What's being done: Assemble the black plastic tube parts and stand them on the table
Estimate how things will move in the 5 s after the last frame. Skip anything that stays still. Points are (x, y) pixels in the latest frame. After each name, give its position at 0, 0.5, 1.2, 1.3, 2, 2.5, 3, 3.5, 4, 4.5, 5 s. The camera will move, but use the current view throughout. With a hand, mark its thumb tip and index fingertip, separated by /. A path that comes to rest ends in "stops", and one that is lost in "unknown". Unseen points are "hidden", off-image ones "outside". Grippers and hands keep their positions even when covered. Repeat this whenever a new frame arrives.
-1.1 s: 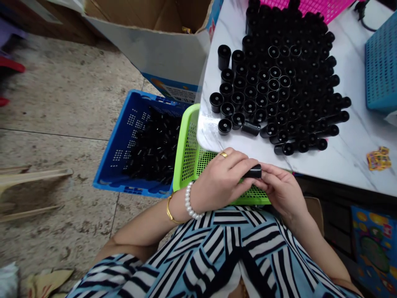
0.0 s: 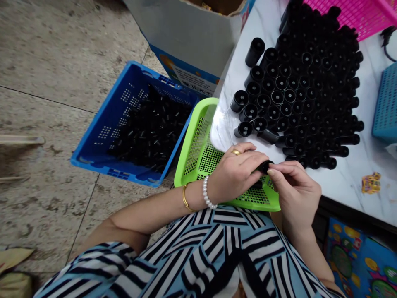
black plastic tube: (264, 167) (266, 167) (264, 177) (262, 175) (263, 165) (262, 164) (263, 165) (266, 164) (261, 165) (263, 164) (264, 163)
left hand: (261, 170)/(270, 160) (262, 170)/(268, 161) (265, 181)/(275, 167) (261, 180)/(273, 166) (258, 168)/(269, 155) (261, 167)/(266, 157) (262, 166)/(265, 157) (261, 167)/(265, 157) (262, 170)/(265, 156) (261, 169)/(264, 156) (274, 163)/(272, 162)
right hand: (270, 170)/(271, 167) (270, 162)/(275, 164) (265, 174)/(261, 172) (266, 174)/(262, 169) (274, 173)/(276, 169) (267, 166)/(269, 163) (265, 160)/(270, 158) (264, 157)/(271, 161) (268, 164)/(269, 157) (263, 174)/(269, 154) (262, 169)/(266, 151)

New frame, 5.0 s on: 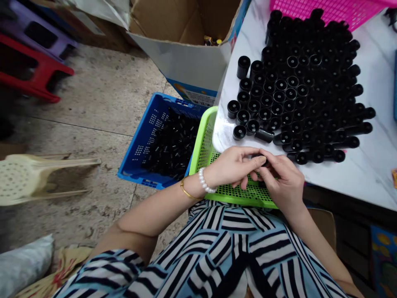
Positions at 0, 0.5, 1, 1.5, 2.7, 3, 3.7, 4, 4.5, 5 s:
black plastic tube: (261, 161) (263, 163) (264, 164) (246, 178) hidden hidden hidden hidden hidden hidden
black plastic tube: (298, 157) (298, 157) (298, 157) (298, 157) (274, 160) (274, 160) (277, 161) stops
left hand: (267, 159)/(270, 159) (270, 155)/(267, 165) (274, 158)/(265, 163) (255, 194)/(253, 172) (281, 169)/(286, 153) (284, 170)/(283, 152) (282, 165)/(280, 153) (284, 166)/(280, 155) (282, 165)/(278, 155) (280, 165)/(280, 153)
right hand: (260, 167)/(260, 150) (259, 167)/(260, 150) (261, 165)/(259, 151) (301, 187)/(312, 176) (323, 173)/(333, 163) (300, 183)/(300, 176) (284, 162)/(284, 159) (284, 164)/(283, 159) (284, 166)/(283, 163) (282, 162)/(282, 165)

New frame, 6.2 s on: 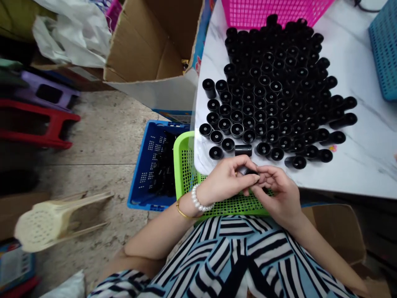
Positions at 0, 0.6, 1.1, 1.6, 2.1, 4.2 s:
black plastic tube: (250, 172) (255, 177) (257, 179) (253, 198) (244, 195) (232, 192)
left hand: (262, 177)/(259, 173) (261, 170)/(256, 173) (264, 176)/(256, 175) (250, 189)/(257, 193) (250, 198)/(252, 193) (231, 164)/(221, 153)
right hand: (254, 185)/(258, 169) (256, 184)/(255, 168) (255, 183)/(254, 168) (356, 160)/(361, 150) (339, 152)/(336, 146) unknown

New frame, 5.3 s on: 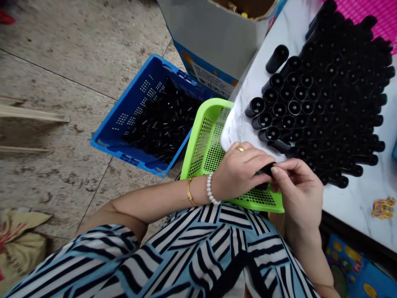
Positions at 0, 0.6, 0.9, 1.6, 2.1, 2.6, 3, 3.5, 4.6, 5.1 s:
black plastic tube: (268, 170) (264, 185) hidden hidden hidden hidden hidden hidden hidden hidden
black plastic tube: (317, 177) (317, 177) (317, 177) (284, 181) (286, 182) (290, 184) (291, 185) (291, 186) (254, 188) hidden
left hand: (276, 177)/(273, 161) (263, 192)/(271, 179) (265, 198)/(274, 185) (291, 188)/(299, 176) (291, 186)/(297, 176) (293, 186)/(297, 176) (292, 185)/(297, 175) (294, 186)/(296, 175) (266, 193)/(273, 182) (282, 156)/(289, 147)
right hand: (273, 169)/(277, 167) (282, 186)/(285, 185) (319, 191)/(334, 186) (348, 186)/(349, 186) (314, 202)/(316, 198) (297, 190)/(300, 184) (298, 181)/(304, 185) (301, 183)/(304, 185) (346, 179)/(350, 175) (343, 183)/(342, 180)

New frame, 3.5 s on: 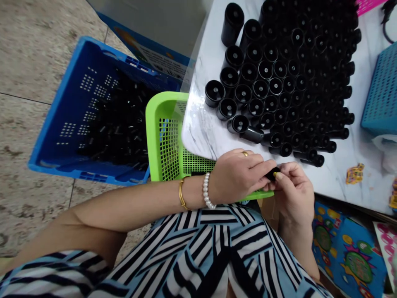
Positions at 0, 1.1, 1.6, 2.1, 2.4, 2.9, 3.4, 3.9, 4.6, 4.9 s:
black plastic tube: (273, 174) (235, 187) hidden hidden hidden hidden hidden hidden hidden hidden
black plastic tube: (252, 135) (252, 135) (254, 134) (260, 159) (257, 160) (259, 170) (260, 170) (261, 171) (261, 171) (262, 175)
left hand: (273, 177)/(275, 164) (245, 190)/(250, 177) (256, 148)/(263, 136) (257, 165)/(271, 149) (257, 167)/(266, 156) (259, 175)/(266, 165) (259, 176)/(263, 163) (262, 176)/(262, 162) (260, 176)/(261, 163) (256, 177)/(262, 166)
right hand: (280, 172)/(284, 173) (324, 156)/(327, 151) (321, 160)/(321, 157) (301, 178)/(311, 169) (292, 188)/(304, 177) (272, 177)/(271, 171) (267, 173)/(269, 168) (264, 171)/(266, 171) (262, 172)/(267, 171) (262, 177)/(265, 178)

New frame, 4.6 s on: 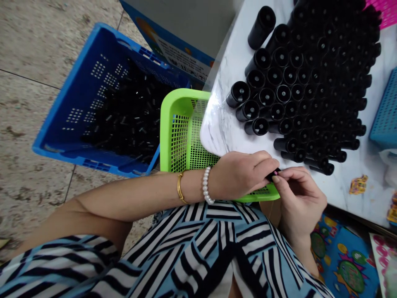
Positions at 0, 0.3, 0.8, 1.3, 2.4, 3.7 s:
black plastic tube: (273, 175) (274, 179) (273, 177) (272, 186) (274, 174) (274, 174)
left hand: (273, 179)/(274, 167) (269, 180)/(275, 170) (272, 180)/(276, 168) (278, 195)/(277, 177) (276, 182)/(278, 166) (273, 177)/(276, 168)
right hand: (275, 176)/(280, 175) (274, 181)/(278, 182) (280, 179)/(282, 182) (287, 182)/(284, 173) (287, 181)/(286, 173) (283, 171)/(284, 172)

